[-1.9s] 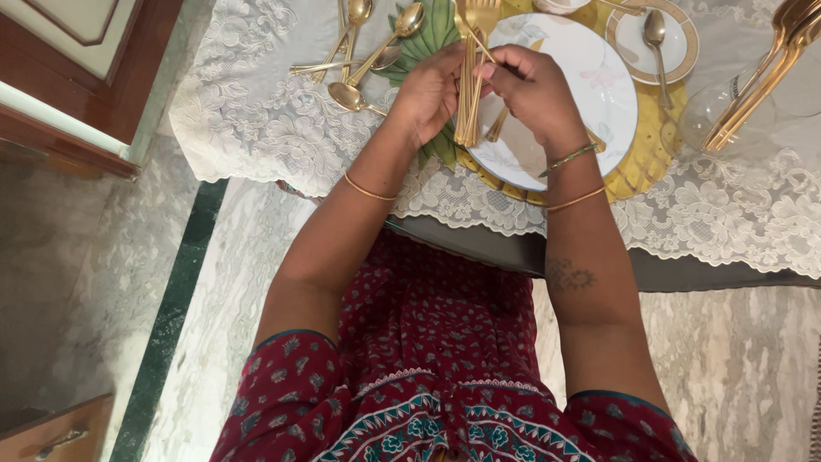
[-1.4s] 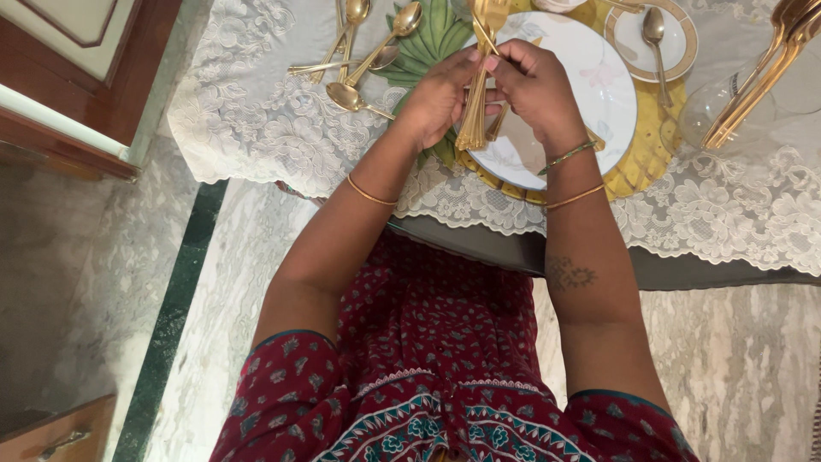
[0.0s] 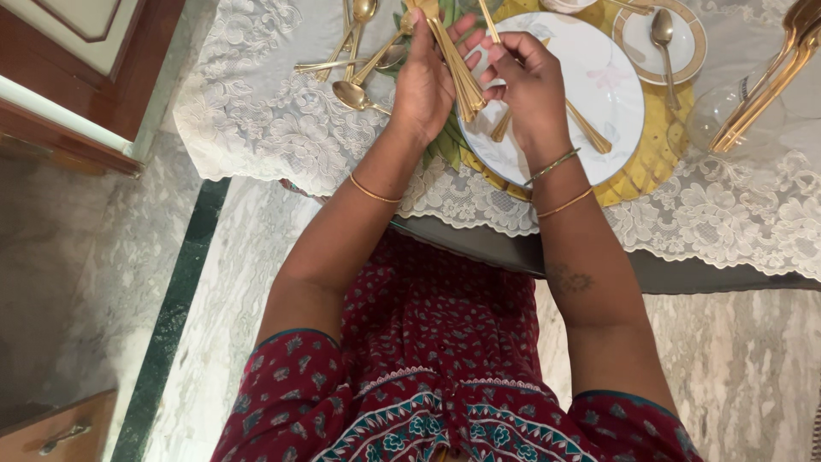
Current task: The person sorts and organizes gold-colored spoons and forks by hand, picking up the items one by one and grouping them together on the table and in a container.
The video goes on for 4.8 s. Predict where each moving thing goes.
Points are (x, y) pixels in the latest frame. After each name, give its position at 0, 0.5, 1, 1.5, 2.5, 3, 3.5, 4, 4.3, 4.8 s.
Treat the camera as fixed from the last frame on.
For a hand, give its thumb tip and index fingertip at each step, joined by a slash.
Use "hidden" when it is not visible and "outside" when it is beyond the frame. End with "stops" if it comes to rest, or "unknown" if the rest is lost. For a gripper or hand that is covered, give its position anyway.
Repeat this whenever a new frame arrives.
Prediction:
bunch of gold forks: (446, 49) (452, 50) (451, 48) (460, 46) (453, 47) (464, 38) (423, 64) (414, 60) (426, 58) (449, 38)
left hand: (414, 15)/(458, 9) (442, 24)/(460, 4) (438, 22)/(454, 1) (451, 25)/(467, 14) (451, 22)/(437, 36) (405, 6)/outside outside (341, 9)/(385, 16) (375, 1)/outside (411, 9)/outside
right hand: (493, 48)/(485, 46) (488, 57)/(488, 42) (471, 64)/(462, 66) (463, 68)/(460, 78) (457, 73)/(441, 84) (476, 60)/(457, 75) (446, 99)/(438, 96) (442, 99)/(442, 68) (448, 93)/(452, 75) (472, 75)/(462, 81)

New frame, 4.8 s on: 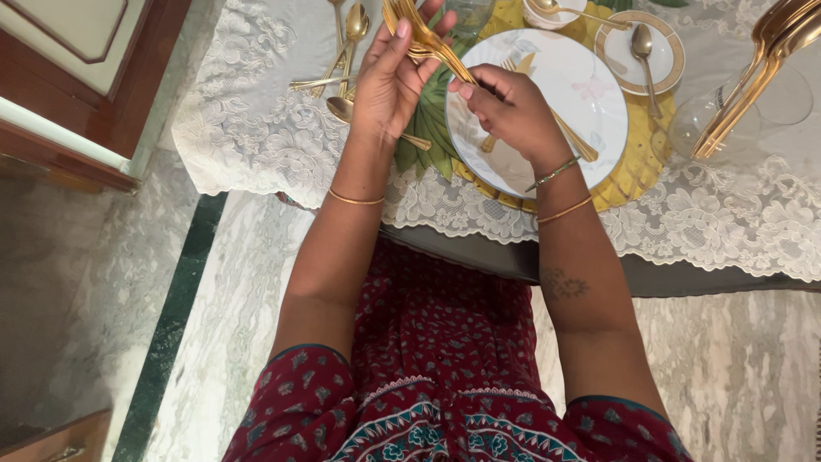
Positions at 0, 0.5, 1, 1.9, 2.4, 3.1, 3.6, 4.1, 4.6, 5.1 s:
bunch of gold forks: (439, 51) (433, 59) (435, 61) (432, 68) (431, 73) (444, 77) (446, 78) (444, 91) (446, 83) (440, 96)
left hand: (401, 25)/outside (399, 25)/outside (404, 43)/(421, 6) (388, 38)/(409, 31) (403, 30)/(416, 34) (424, 43)/(427, 30) (419, 33)/(430, 29) (408, 32)/(422, 29) (415, 29)/(423, 11) (394, 26)/(409, 35)
right hand: (463, 87)/(452, 92) (457, 96)/(457, 74) (456, 94)/(457, 64) (442, 103)/(452, 65) (453, 96)/(453, 74) (461, 94)/(464, 86) (462, 91)/(463, 76) (486, 70)/(473, 69) (469, 106)/(453, 98) (462, 103)/(451, 95)

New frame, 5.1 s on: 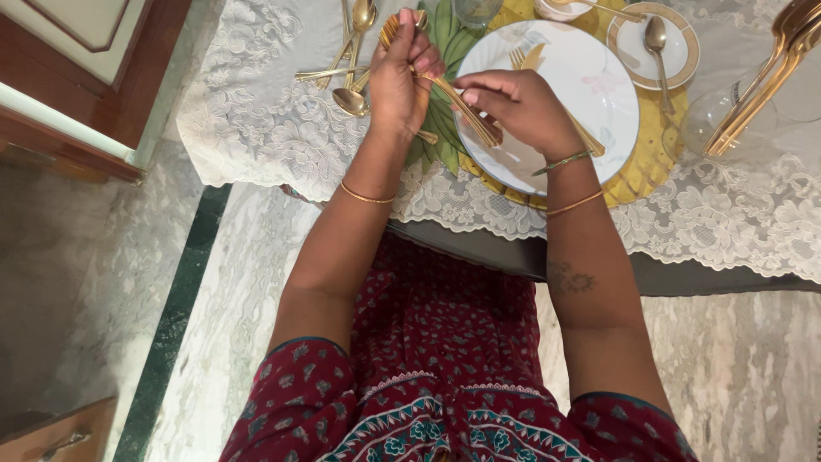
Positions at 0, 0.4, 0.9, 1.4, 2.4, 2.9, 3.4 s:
bunch of gold forks: (446, 87) (445, 93) (462, 83) (561, 46) (556, 63) (552, 56) (553, 55)
left hand: (401, 14)/(416, 24) (415, 16)/(427, 29) (448, 15)/(461, 9) (522, 98)/(538, 69) (519, 103)/(531, 112) (527, 104)/(529, 70) (522, 86)/(543, 89)
right hand: (469, 94)/(458, 86) (459, 115)/(454, 106) (469, 105)/(469, 102) (573, 26)/(563, 22) (598, 34)/(585, 40) (585, 18)/(576, 20) (598, 16)/(590, 18)

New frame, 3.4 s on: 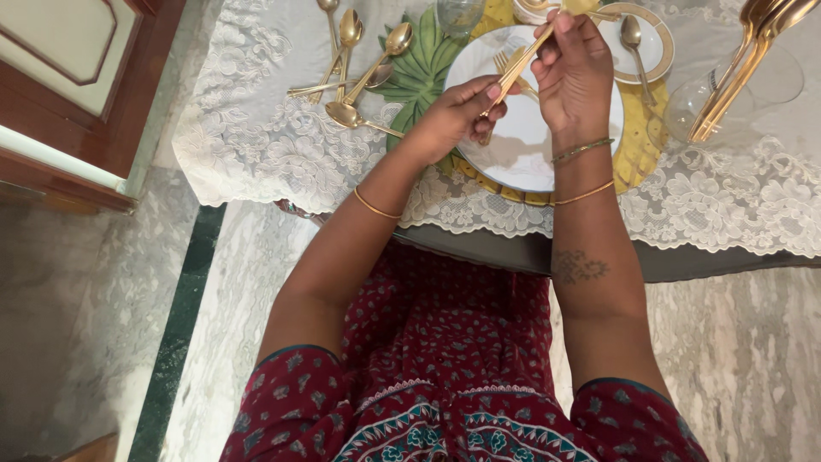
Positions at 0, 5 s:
left hand: (498, 89)/(520, 90) (494, 57)/(485, 29)

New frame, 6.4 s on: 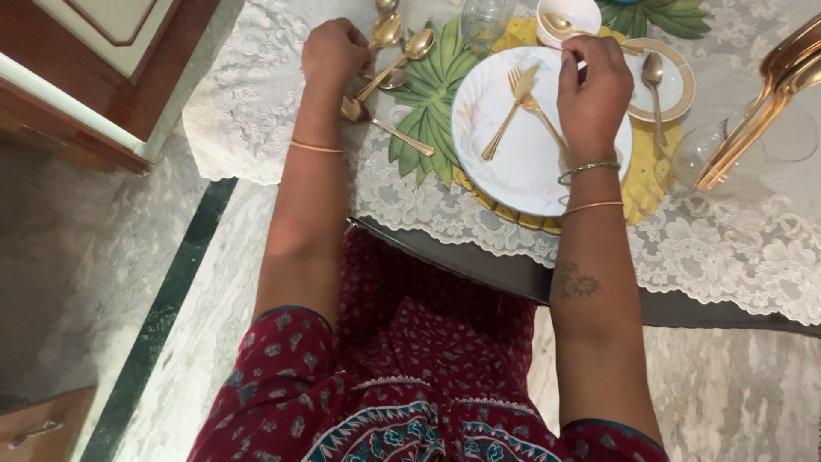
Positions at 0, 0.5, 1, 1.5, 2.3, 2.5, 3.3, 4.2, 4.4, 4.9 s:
gold spoon: (368, 51) (346, 16) (451, 42) (454, 48) (450, 45) (442, 42) (311, 27) (304, 49) stops
gold spoon: (373, 54) (351, 22) (456, 49) (459, 54) (459, 53) (493, 41) (477, 52) stops
gold spoon: (394, 65) (394, 65) (394, 65) (394, 65) (394, 65) (394, 65) (394, 65) (390, 62) (393, 46) (363, 30)
left hand: (362, 51)/(356, 45) outside (454, 46)/(458, 37) (446, 46)/(454, 42) (446, 48)/(445, 32) (442, 44)/(440, 29) (318, 32)/(313, 20) (396, 69)/(386, 69) (396, 57)/(388, 57) (358, 19)/(353, 20)
right hand: (568, 52)/(567, 46) (551, 56)/(551, 50) (463, 93)/(457, 82) (465, 91)/(459, 85) (471, 88)/(463, 82) (493, 72)/(488, 65) (483, 81)/(478, 73) (488, 78)/(483, 72) stops

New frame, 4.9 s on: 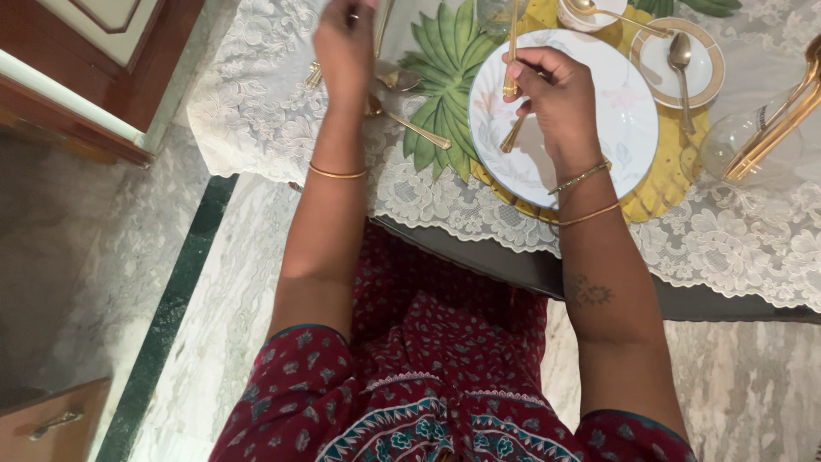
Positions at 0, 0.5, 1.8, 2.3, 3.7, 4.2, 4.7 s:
gold spoon: (512, 41) (516, 41) (473, 58) (470, 58) (513, 38) (503, 40) (471, 56)
gold spoon: (382, 19) (308, 24) (418, 25) (418, 25) (403, 52) (447, 54) (463, 58)
left hand: (372, 7)/(366, 7) outside (467, 58)/(467, 52) (469, 54)/(472, 37) (389, 41)/(385, 37) (443, 43)/(445, 42) (460, 51)/(457, 36)
right hand: (513, 66)/(508, 59) (518, 62)/(513, 57) (480, 87)/(476, 76) (481, 87)/(475, 77) (506, 70)/(503, 57) (498, 75)/(493, 62) (474, 95)/(468, 80)

